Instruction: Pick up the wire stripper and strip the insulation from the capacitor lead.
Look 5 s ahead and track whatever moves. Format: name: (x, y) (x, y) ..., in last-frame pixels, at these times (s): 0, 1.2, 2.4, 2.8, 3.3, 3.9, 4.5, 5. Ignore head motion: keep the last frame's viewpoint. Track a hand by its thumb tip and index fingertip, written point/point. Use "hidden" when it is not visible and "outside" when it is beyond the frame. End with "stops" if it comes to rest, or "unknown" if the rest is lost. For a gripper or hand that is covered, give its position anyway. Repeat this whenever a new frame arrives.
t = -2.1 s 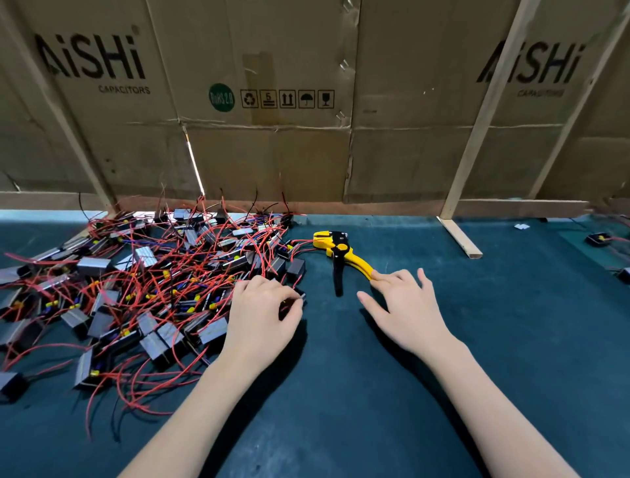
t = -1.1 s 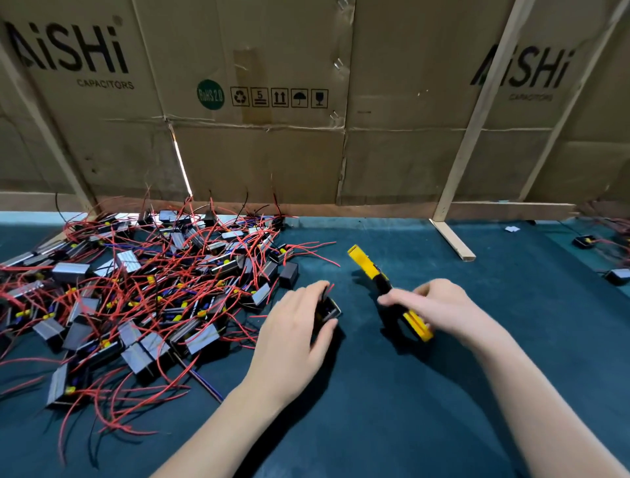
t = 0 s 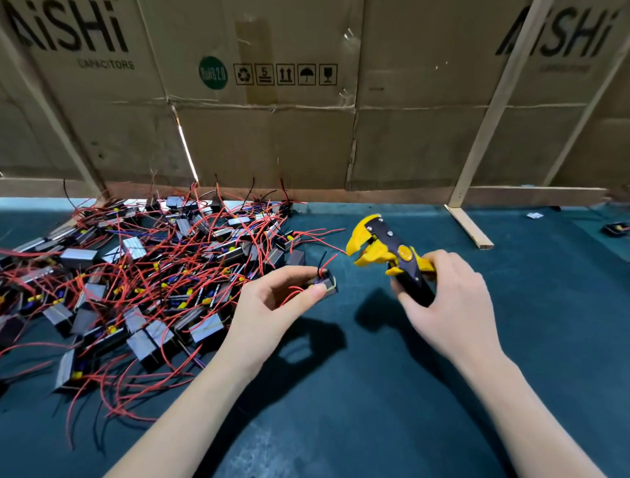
yellow and black wire stripper: (396, 252) (381, 268) (379, 274) (377, 275) (382, 271) (403, 252) (454, 247) (417, 247)
black capacitor with wire leads: (324, 284) (330, 299) (334, 313) (335, 316) (337, 317) hidden hidden hidden
black capacitor with wire leads: (265, 284) (265, 284) (265, 284) (265, 284) (265, 284) (297, 298) (333, 314) (335, 311)
left hand: (324, 292)/(326, 280) (331, 298)/(332, 299) (334, 307)/(332, 315) (335, 310)/(333, 317) (339, 315)/(336, 321) (284, 292)/(278, 255) (312, 309)/(333, 301) (329, 307)/(329, 298)
right hand: (395, 283)/(422, 275) (395, 293)/(424, 292) (397, 296)/(422, 285) (399, 297)/(421, 284) (401, 301)/(426, 297) (394, 275)/(422, 272) (449, 269)/(488, 269) (409, 270)/(439, 264)

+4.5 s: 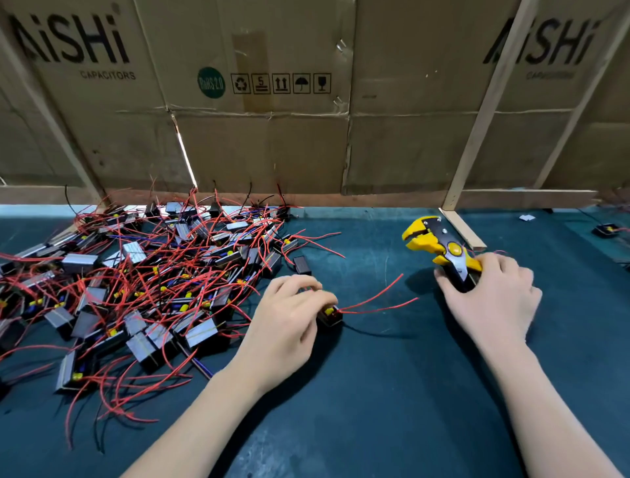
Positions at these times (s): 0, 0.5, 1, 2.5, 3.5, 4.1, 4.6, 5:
yellow and black wire stripper: (446, 248) (409, 248) (374, 271) (386, 266) (391, 259) (371, 269) (365, 273) (385, 257)
black capacitor with wire leads: (328, 314) (330, 311) (322, 317) (308, 307) (303, 300) (299, 304) (299, 306) (307, 312)
left hand: (308, 310)/(328, 302) (325, 308)/(325, 299) (317, 298)/(324, 300) (322, 300)/(329, 305) (326, 290)/(332, 299) (318, 297)/(324, 305) (316, 299)/(321, 306) (326, 306)/(330, 303)
right hand: (442, 270)/(480, 269) (402, 271)/(432, 265) (379, 295)/(407, 283) (389, 290)/(419, 279) (398, 281)/(429, 273) (382, 289)/(409, 275) (382, 294)/(406, 284) (390, 280)/(420, 267)

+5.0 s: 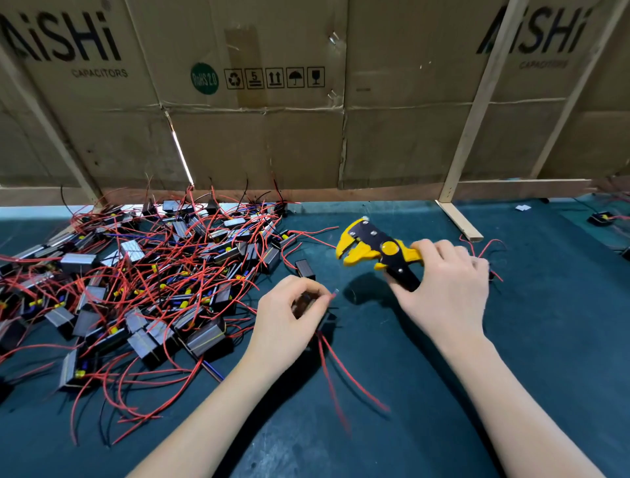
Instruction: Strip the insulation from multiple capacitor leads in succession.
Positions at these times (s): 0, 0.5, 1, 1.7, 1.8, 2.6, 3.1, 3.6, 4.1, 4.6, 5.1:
yellow and black wire stripper: (383, 249) (374, 266) (413, 273) (426, 223) (390, 249) (364, 263) (367, 261) (387, 254) (376, 262) (365, 267) (368, 265)
black capacitor with wire leads: (306, 306) (482, 292) stops
black capacitor with wire leads: (305, 271) (305, 271) (308, 276) (330, 313) (338, 314) (337, 318) (341, 318) (340, 321) (332, 329) (345, 336) (342, 334)
left hand: (325, 299)/(328, 296) (295, 295)/(300, 260) (308, 302)/(315, 301) (316, 296)/(311, 282) (312, 292)/(314, 294) (315, 288)/(326, 304) (319, 285)/(320, 301) (304, 314)/(285, 324) (295, 299)/(291, 302) (314, 294)/(314, 298) (312, 292)/(312, 295)
right hand: (388, 272)/(417, 258) (368, 307)/(386, 293) (413, 297)/(442, 278) (413, 260)/(431, 246) (412, 281)/(428, 259) (377, 289)/(403, 275) (378, 286)/(409, 288) (387, 277)/(422, 268) (379, 285)/(410, 273) (371, 287)/(402, 277) (374, 286)/(404, 276)

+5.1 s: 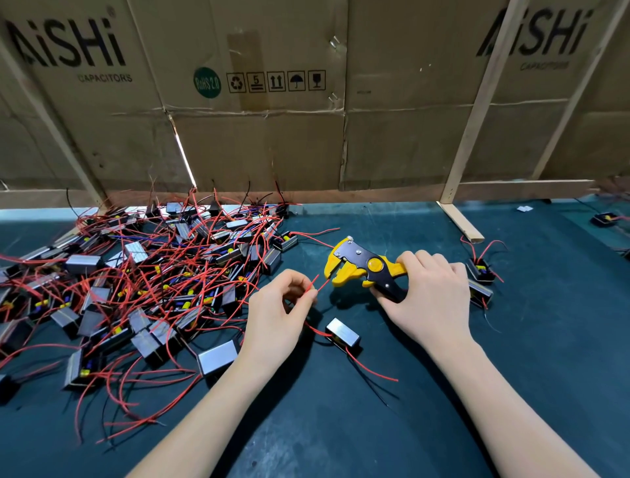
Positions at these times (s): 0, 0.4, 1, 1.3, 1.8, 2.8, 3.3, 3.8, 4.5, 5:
yellow and black wire stripper: (368, 266) (365, 268) (376, 256) (404, 236) (363, 287) (426, 239) (422, 246) (398, 250) (379, 260) (371, 268)
black capacitor with wire leads: (343, 334) (345, 335) (343, 335) (362, 331) (398, 313) (475, 277) stops
black capacitor with wire leads: (218, 360) (218, 360) (218, 360) (218, 360) (221, 363) (316, 312) (327, 325) (334, 339) (312, 349) (306, 354)
left hand: (313, 292)/(313, 296) (313, 294)/(312, 296) (317, 288)/(305, 277) (352, 331)/(352, 325) (296, 316)/(262, 315) (316, 303)/(324, 286) (317, 298)/(325, 304) (329, 306)/(329, 309) (338, 296)/(342, 314) (328, 299)/(334, 321)
right hand: (375, 287)/(405, 277) (371, 290)/(400, 281) (380, 274)/(411, 266) (401, 252)/(431, 247) (368, 306)/(395, 289) (398, 249)/(396, 257) (399, 267)/(389, 256) (393, 271)/(414, 271) (393, 283)/(420, 270) (386, 287)/(411, 269)

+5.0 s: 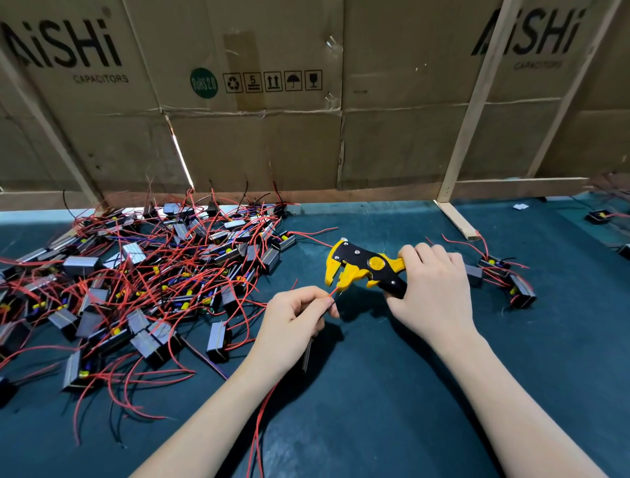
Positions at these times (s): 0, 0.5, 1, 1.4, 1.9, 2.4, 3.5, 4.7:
yellow and black wire stripper: (369, 266) (367, 269) (365, 274) (392, 260) (368, 271) (365, 274) (367, 275) (418, 236)
black capacitor with wire leads: (305, 353) (303, 356) (301, 357) (303, 355) (301, 350) (300, 351) (299, 355) (403, 335)
left hand: (327, 298)/(333, 319) (324, 298)/(330, 320) (327, 297)/(330, 321) (332, 295)/(330, 321) (325, 292)/(330, 312) (328, 294)/(331, 314) (327, 300)/(336, 315) (346, 315)/(344, 262)
right hand: (385, 285)/(409, 267) (388, 288)/(408, 275) (382, 295)/(406, 294) (397, 278)/(425, 272) (382, 292)/(404, 280) (382, 297)/(404, 290) (385, 292)/(407, 281) (419, 255)/(443, 253)

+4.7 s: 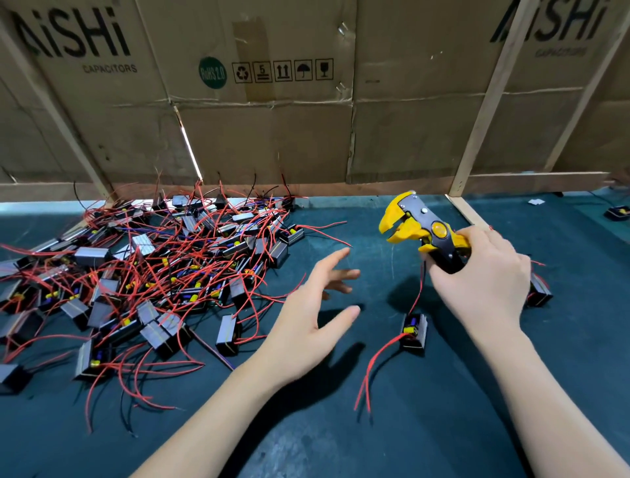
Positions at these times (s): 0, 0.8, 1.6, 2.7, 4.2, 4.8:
yellow and black wire stripper: (430, 231) (410, 278) (473, 215) (398, 257) (372, 269) (378, 268)
black capacitor with wire leads: (227, 333) hidden (281, 285) (342, 360) (338, 356) (316, 349)
left hand: (355, 310)/(354, 256) (261, 302)/(270, 279) (279, 244)/(285, 238) (346, 309)/(351, 309) (331, 295)/(331, 306) (336, 293)/(343, 313)
right hand: (431, 250)/(456, 249) (404, 309)/(434, 293) (458, 234)/(489, 239) (397, 275)/(428, 266) (380, 290)/(410, 280) (386, 290)/(418, 291)

